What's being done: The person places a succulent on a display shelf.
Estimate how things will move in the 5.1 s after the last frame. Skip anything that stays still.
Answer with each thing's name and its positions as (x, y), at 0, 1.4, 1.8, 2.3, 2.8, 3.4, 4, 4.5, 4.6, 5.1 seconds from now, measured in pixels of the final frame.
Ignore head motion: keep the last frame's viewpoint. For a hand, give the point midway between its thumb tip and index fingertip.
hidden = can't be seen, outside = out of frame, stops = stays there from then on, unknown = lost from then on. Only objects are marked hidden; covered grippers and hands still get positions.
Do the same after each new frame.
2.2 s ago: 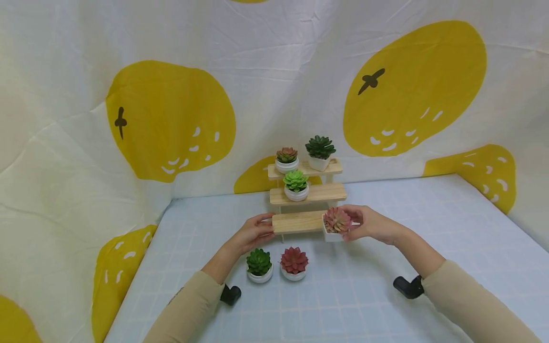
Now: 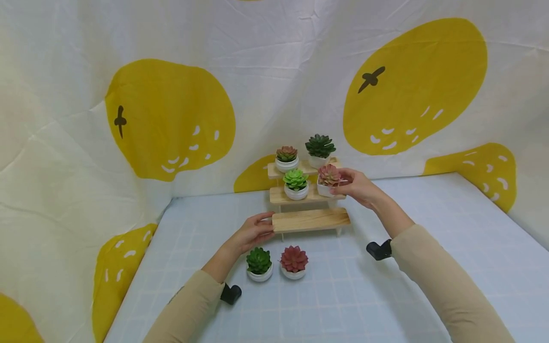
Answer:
red succulent in round white pot: (294, 262) (294, 262) (294, 262) (294, 262) (294, 262) (293, 262) (294, 263) (294, 260) (295, 257) (296, 240)
right hand: (332, 182) (344, 194) (335, 213) (320, 241) (306, 255) (294, 264) (293, 266) (293, 264) (293, 260) (295, 242)

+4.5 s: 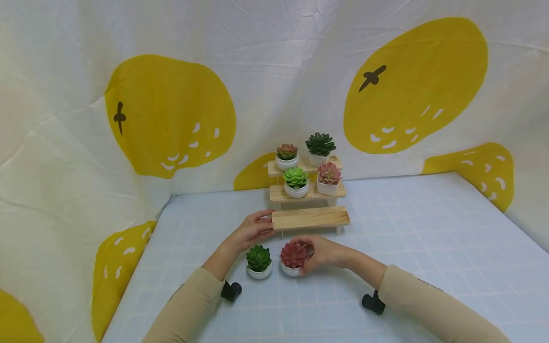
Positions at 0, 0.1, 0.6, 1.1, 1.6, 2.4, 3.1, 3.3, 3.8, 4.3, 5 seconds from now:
red succulent in round white pot: (293, 258) (294, 255) (296, 238) (295, 224) (293, 216) stops
right hand: (293, 262) (293, 258) (295, 240) (295, 225) (292, 218) (291, 216) (299, 217) (303, 220) (302, 229) (294, 244) (274, 261)

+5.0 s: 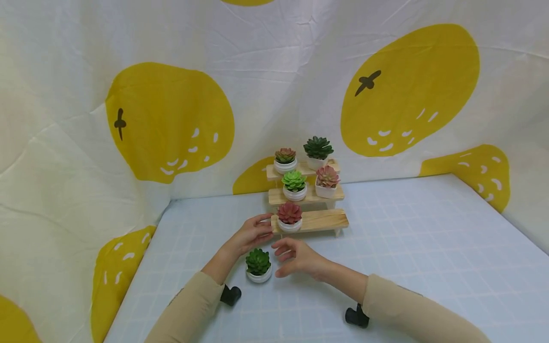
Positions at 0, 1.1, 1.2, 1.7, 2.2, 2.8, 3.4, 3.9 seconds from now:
dark green succulent in round white pot: (258, 265) (258, 265) (258, 265) (263, 266) (277, 260) (294, 254) (310, 241) (319, 237)
right hand: (273, 264) (261, 269) (260, 270) (264, 271) (278, 265) (294, 257) (310, 245) (321, 239)

